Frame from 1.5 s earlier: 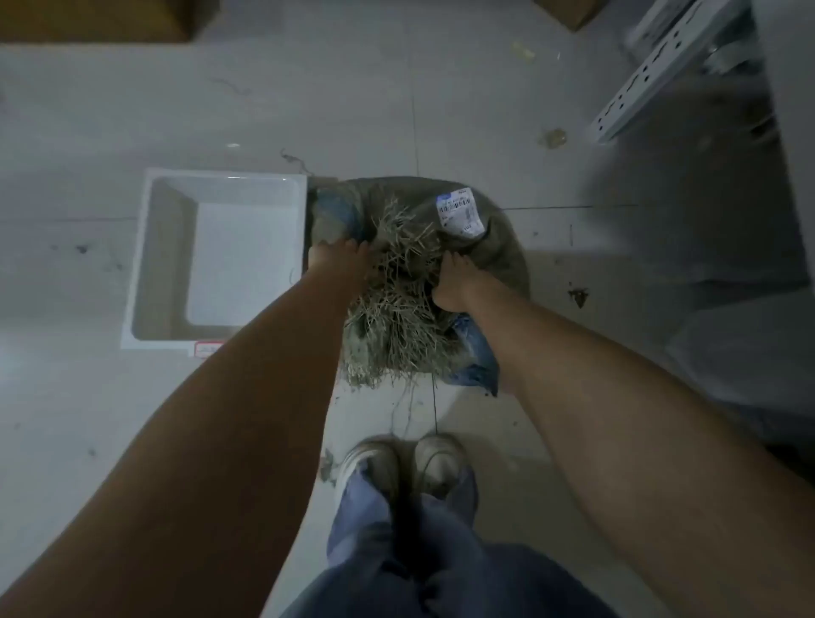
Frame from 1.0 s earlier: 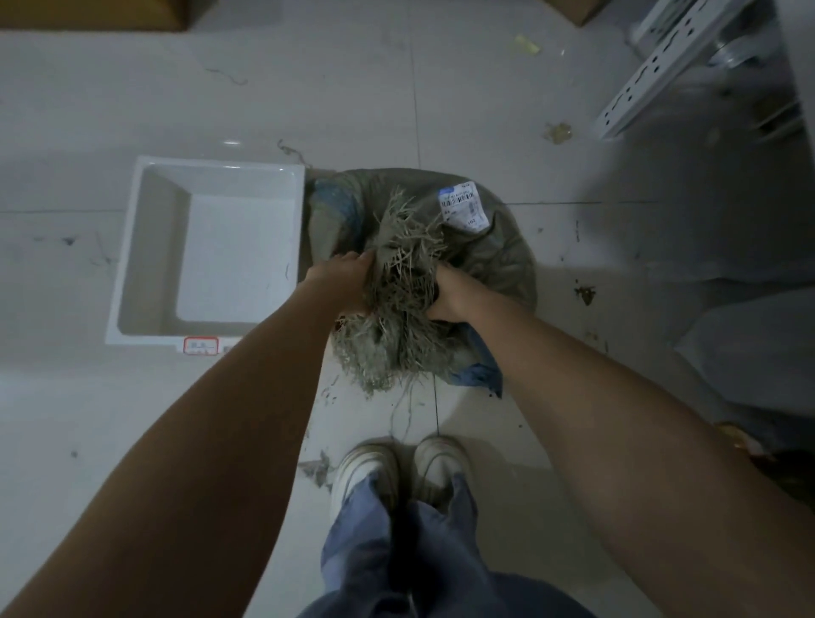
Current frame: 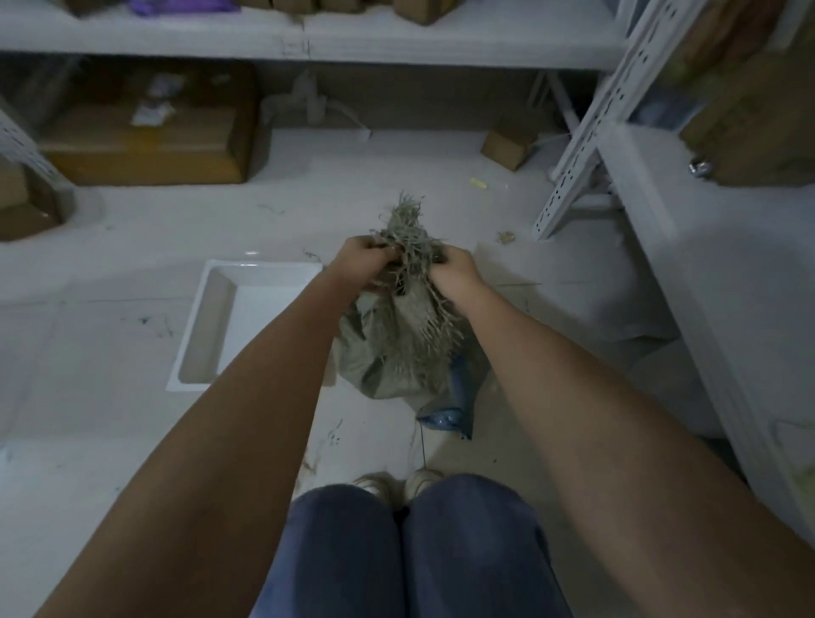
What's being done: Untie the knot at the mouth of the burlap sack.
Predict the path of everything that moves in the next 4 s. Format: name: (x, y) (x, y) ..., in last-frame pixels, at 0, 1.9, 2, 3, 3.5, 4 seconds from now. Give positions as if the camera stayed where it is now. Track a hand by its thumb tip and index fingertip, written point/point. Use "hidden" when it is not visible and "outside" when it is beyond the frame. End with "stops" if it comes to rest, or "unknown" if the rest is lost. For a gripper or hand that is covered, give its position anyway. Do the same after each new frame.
grey-green woven sack: (410, 331) (401, 352) (395, 344) (403, 310) (393, 317) (395, 312)
right hand: (412, 264)/(410, 261) (358, 300)/(359, 269) (369, 285)/(363, 264) (442, 205)/(454, 234) (393, 262)/(418, 220) (408, 238)/(413, 217)

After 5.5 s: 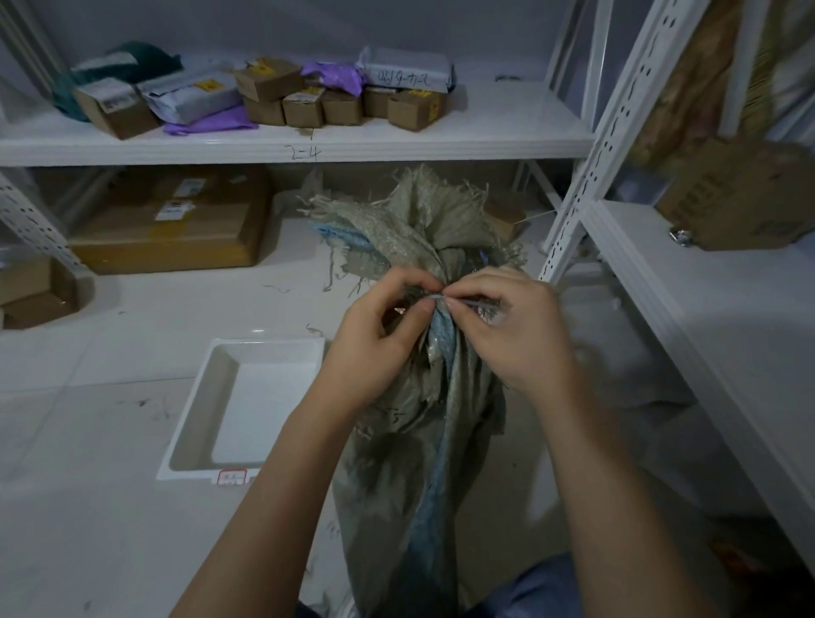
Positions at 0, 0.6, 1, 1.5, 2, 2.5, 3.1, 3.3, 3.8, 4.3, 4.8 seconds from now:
grey-green woven sack: (427, 395) (425, 400) (425, 397) (433, 390) (428, 388) (442, 379) (432, 381) (437, 380) (426, 381) (434, 380) (420, 380)
thin pale rope: (439, 297) (443, 302) (437, 297) (440, 294) (432, 297) (443, 284) (437, 294) (439, 285) (438, 293) (428, 284) (432, 289)
left hand: (435, 297)/(448, 286) (444, 302)/(448, 306) (433, 297)/(432, 303) (439, 293)/(439, 289) (421, 292)/(426, 295) (443, 283)/(438, 279) (425, 290)/(426, 297) (429, 284)/(429, 277) (433, 289)/(434, 295) (409, 279)/(416, 285) (422, 284)/(429, 289)
right hand: (446, 295)/(440, 287) (450, 299)/(445, 296) (447, 294)/(442, 291) (444, 294)/(442, 289) (439, 295)/(435, 290) (451, 286)/(445, 276) (446, 294)/(441, 282) (450, 287)/(447, 273) (440, 295)/(434, 285) (447, 288)/(443, 275) (412, 328)/(446, 261)

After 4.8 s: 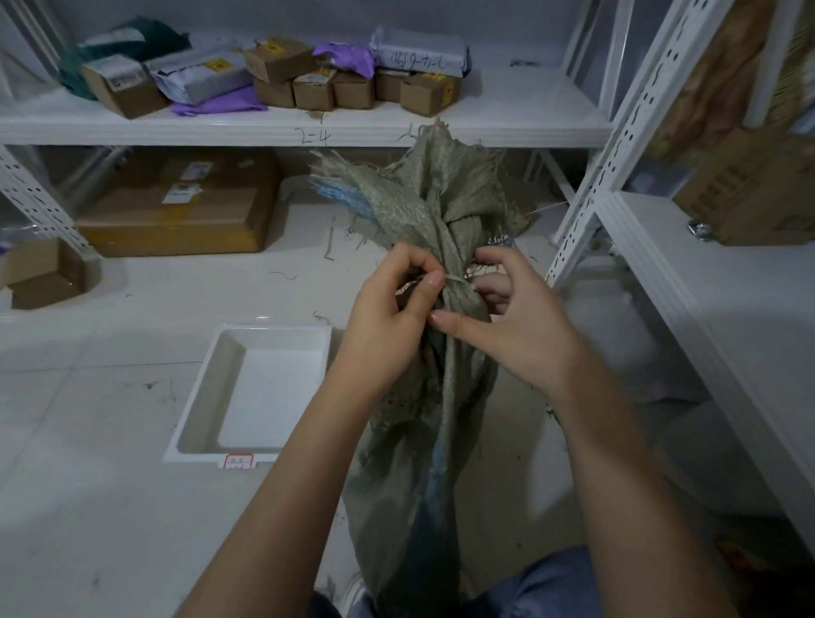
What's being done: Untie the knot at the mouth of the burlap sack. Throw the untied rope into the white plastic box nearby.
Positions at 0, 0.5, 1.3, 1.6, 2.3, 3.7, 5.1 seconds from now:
grey-green woven sack: (436, 370) (435, 363) (435, 364) (428, 366) (414, 428) (382, 469) (382, 469)
thin pale rope: (451, 276) (445, 274) (424, 255) (428, 259) (418, 355) (294, 362) (283, 466)
left hand: (440, 271)/(449, 276) (426, 264)/(434, 271) (406, 254)/(413, 261) (411, 261)/(417, 268) (411, 357)/(413, 360) (279, 357)/(287, 360) (273, 466)/(272, 470)
right hand: (428, 316)/(464, 248) (440, 299)/(464, 268) (462, 281)/(471, 285) (431, 295)/(469, 254) (421, 362)/(435, 341) (304, 364)/(300, 367) (294, 455)/(299, 456)

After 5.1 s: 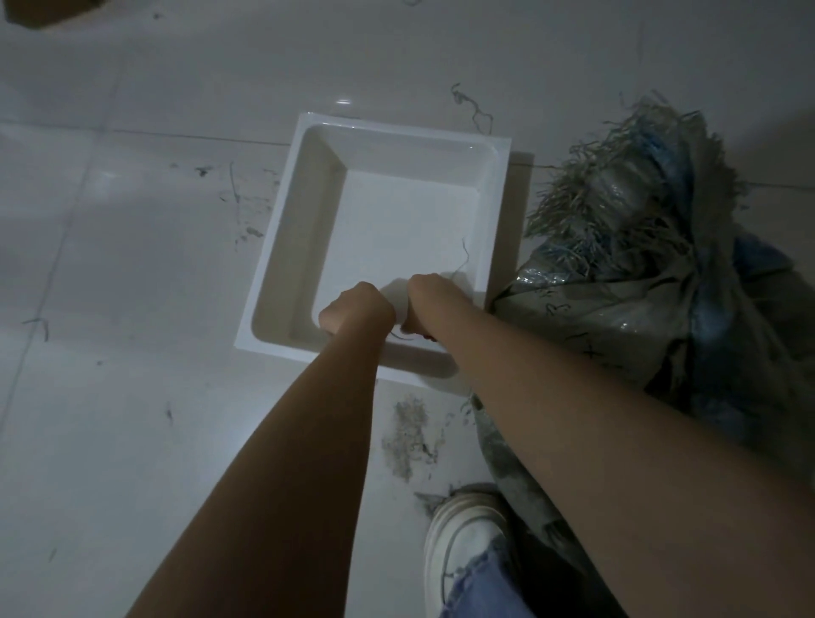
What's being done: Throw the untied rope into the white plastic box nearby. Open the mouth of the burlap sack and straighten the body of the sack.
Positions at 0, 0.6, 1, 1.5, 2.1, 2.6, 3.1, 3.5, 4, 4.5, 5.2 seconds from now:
grey-green woven sack: (662, 312) (662, 312) (637, 376) (630, 360) outside outside outside outside outside outside outside
thin pale rope: (400, 335) (382, 345) (366, 354) hidden hidden hidden hidden hidden hidden hidden hidden
left hand: (379, 323)/(376, 327) (380, 306)/(380, 318) (662, 218)/(615, 251) (723, 140)/(697, 204) unknown
right hand: (411, 315)/(421, 319) (453, 205)/(454, 210) (790, 216)/(781, 260) (813, 154)/(718, 199) unknown

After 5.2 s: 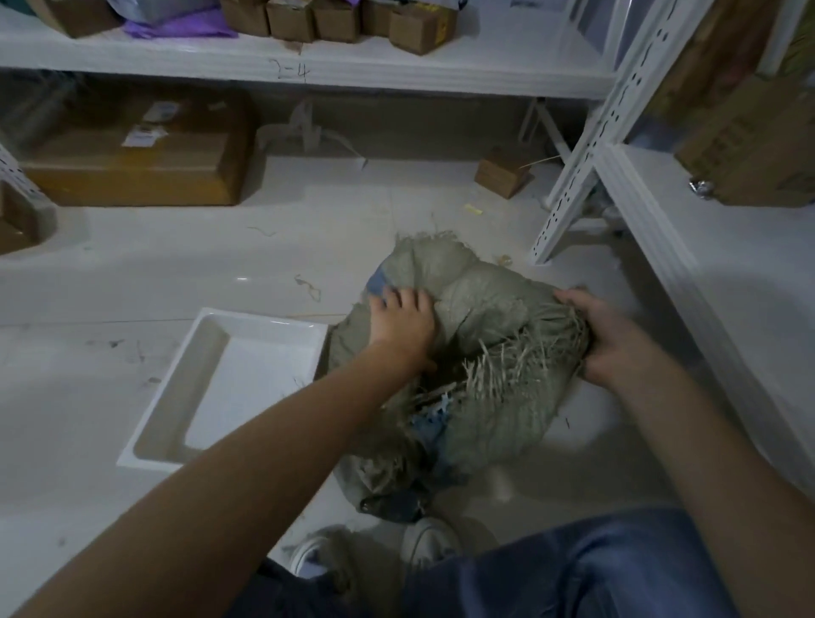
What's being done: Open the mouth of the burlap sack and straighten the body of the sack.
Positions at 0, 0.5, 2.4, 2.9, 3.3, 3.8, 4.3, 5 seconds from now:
grey-green woven sack: (452, 376) (459, 390) (421, 400) (401, 405) (414, 380) (427, 377) (436, 385) (418, 370)
left hand: (438, 361)/(417, 285) (376, 328)/(372, 318) (430, 343)/(411, 289) (413, 303)/(414, 281) (380, 283)/(384, 275) (348, 313)/(364, 302) (364, 310)/(363, 327) (373, 299)/(373, 320)
right hand: (547, 294)/(532, 301) (557, 299)/(576, 308) (479, 326)/(467, 328) (415, 339)/(462, 305) (539, 342)/(534, 337) (512, 292)/(523, 281) (448, 373)/(488, 304) (455, 290)/(462, 299)

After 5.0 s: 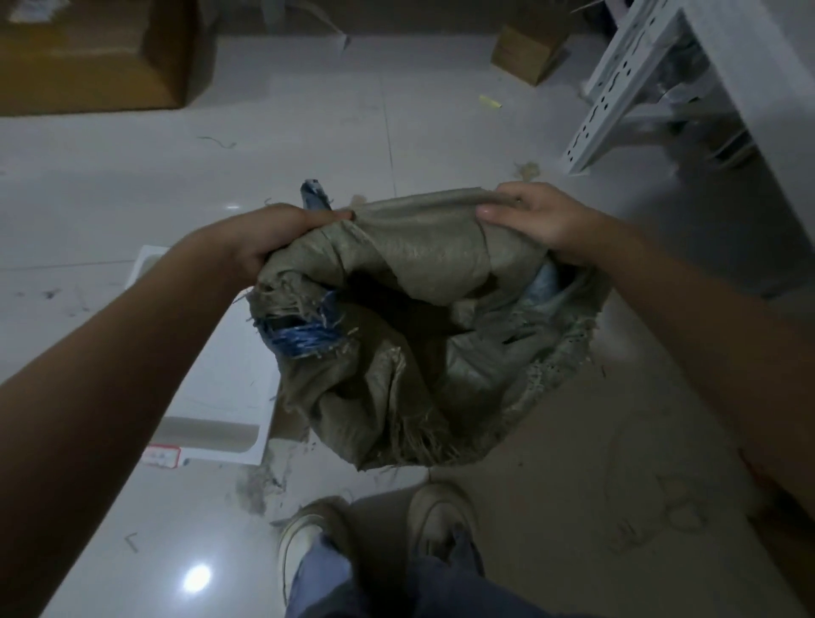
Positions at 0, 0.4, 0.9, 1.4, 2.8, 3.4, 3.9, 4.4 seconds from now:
grey-green woven sack: (420, 325) (430, 369) (443, 364) (434, 358) (423, 394) (436, 367) (428, 334) (424, 353)
left hand: (351, 226)/(354, 257) (361, 246)/(337, 250) (422, 260)/(423, 239) (375, 267)/(378, 279) (390, 418)/(380, 364) (399, 344)/(403, 318) (356, 351)/(369, 300) (383, 405)/(381, 341)
right hand: (472, 208)/(482, 221) (486, 283)/(477, 288) (496, 259)/(547, 221) (533, 299)/(531, 285) (426, 443)/(428, 406) (444, 366)/(425, 310) (471, 345)/(493, 278) (430, 423)/(429, 378)

